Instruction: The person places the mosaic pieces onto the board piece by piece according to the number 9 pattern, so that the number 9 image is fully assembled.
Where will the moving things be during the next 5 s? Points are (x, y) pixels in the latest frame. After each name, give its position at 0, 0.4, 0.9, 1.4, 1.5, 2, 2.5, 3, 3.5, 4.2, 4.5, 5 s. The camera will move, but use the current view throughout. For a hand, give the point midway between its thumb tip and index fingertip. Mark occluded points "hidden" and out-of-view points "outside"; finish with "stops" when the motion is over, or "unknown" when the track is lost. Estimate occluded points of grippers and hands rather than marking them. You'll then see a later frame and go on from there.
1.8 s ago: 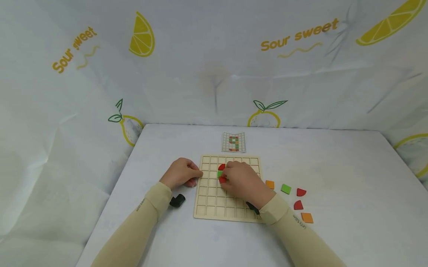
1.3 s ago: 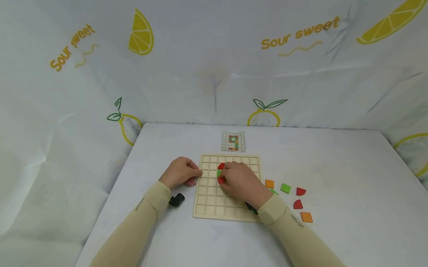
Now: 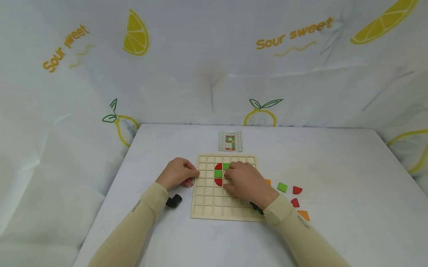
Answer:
green square tile: (282, 188) (282, 188) (282, 188) (283, 188) (282, 187) (266, 179) (243, 177) (227, 179) stops
right hand: (231, 184) (263, 182) (288, 192) (289, 193) (289, 192) (273, 183) (250, 180) (235, 182) stops

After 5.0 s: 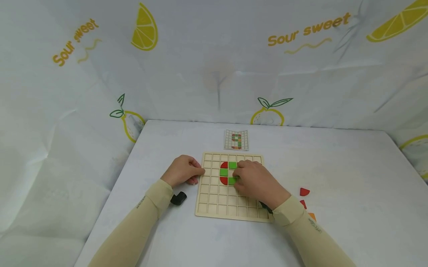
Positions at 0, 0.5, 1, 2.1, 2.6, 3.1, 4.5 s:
orange square tile: (273, 183) (273, 183) (273, 183) (273, 180) (263, 176) (246, 178) (242, 181)
right hand: (242, 183) (273, 183) (283, 186) (279, 184) (268, 179) (251, 181) (247, 184)

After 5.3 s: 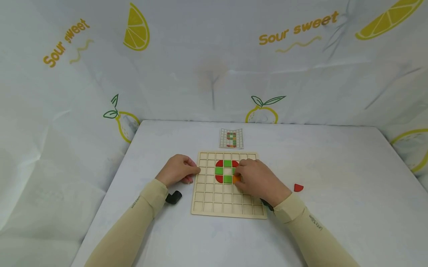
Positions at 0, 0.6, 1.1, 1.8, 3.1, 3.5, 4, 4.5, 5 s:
green square tile: (272, 192) (272, 192) (272, 192) (274, 190) (241, 187) (239, 188) stops
right hand: (242, 182) (274, 185) (281, 192) (282, 193) (249, 189) (247, 190) stops

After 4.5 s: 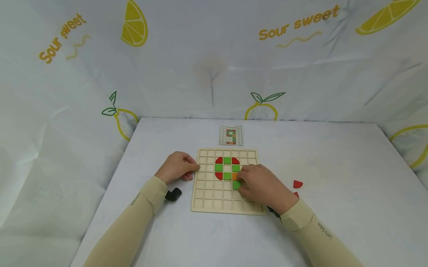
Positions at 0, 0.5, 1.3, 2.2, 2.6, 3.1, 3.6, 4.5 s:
green square tile: hidden hidden hidden (271, 197) (271, 195) (258, 192) (244, 192) (237, 194)
right hand: (244, 188) (244, 188) (258, 191) (279, 201) (278, 199) (266, 196) (251, 195) (246, 198)

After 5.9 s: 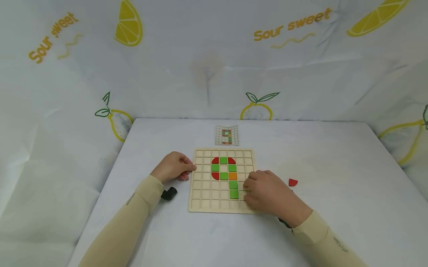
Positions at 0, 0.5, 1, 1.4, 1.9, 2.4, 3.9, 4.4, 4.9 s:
red quarter-circle tile: (293, 182) (293, 182) (293, 182) (293, 182) (293, 182) (293, 182) (247, 194) (236, 202) (234, 203)
right hand: (253, 195) (287, 202) (301, 204) (303, 193) (300, 187) (299, 187) (253, 197) (243, 206) (240, 205)

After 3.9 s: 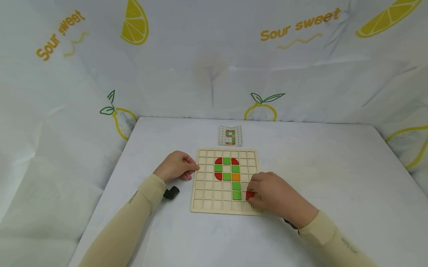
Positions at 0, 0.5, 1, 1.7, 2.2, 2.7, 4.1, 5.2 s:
red quarter-circle tile: (250, 195) (239, 203) stops
orange square tile: (303, 210) (303, 210) (303, 210) (303, 210) (303, 210) (303, 210) (298, 207) (247, 197)
right hand: (257, 199) (246, 207) (243, 207) (242, 206) (247, 206) (296, 212) (303, 212) (253, 202)

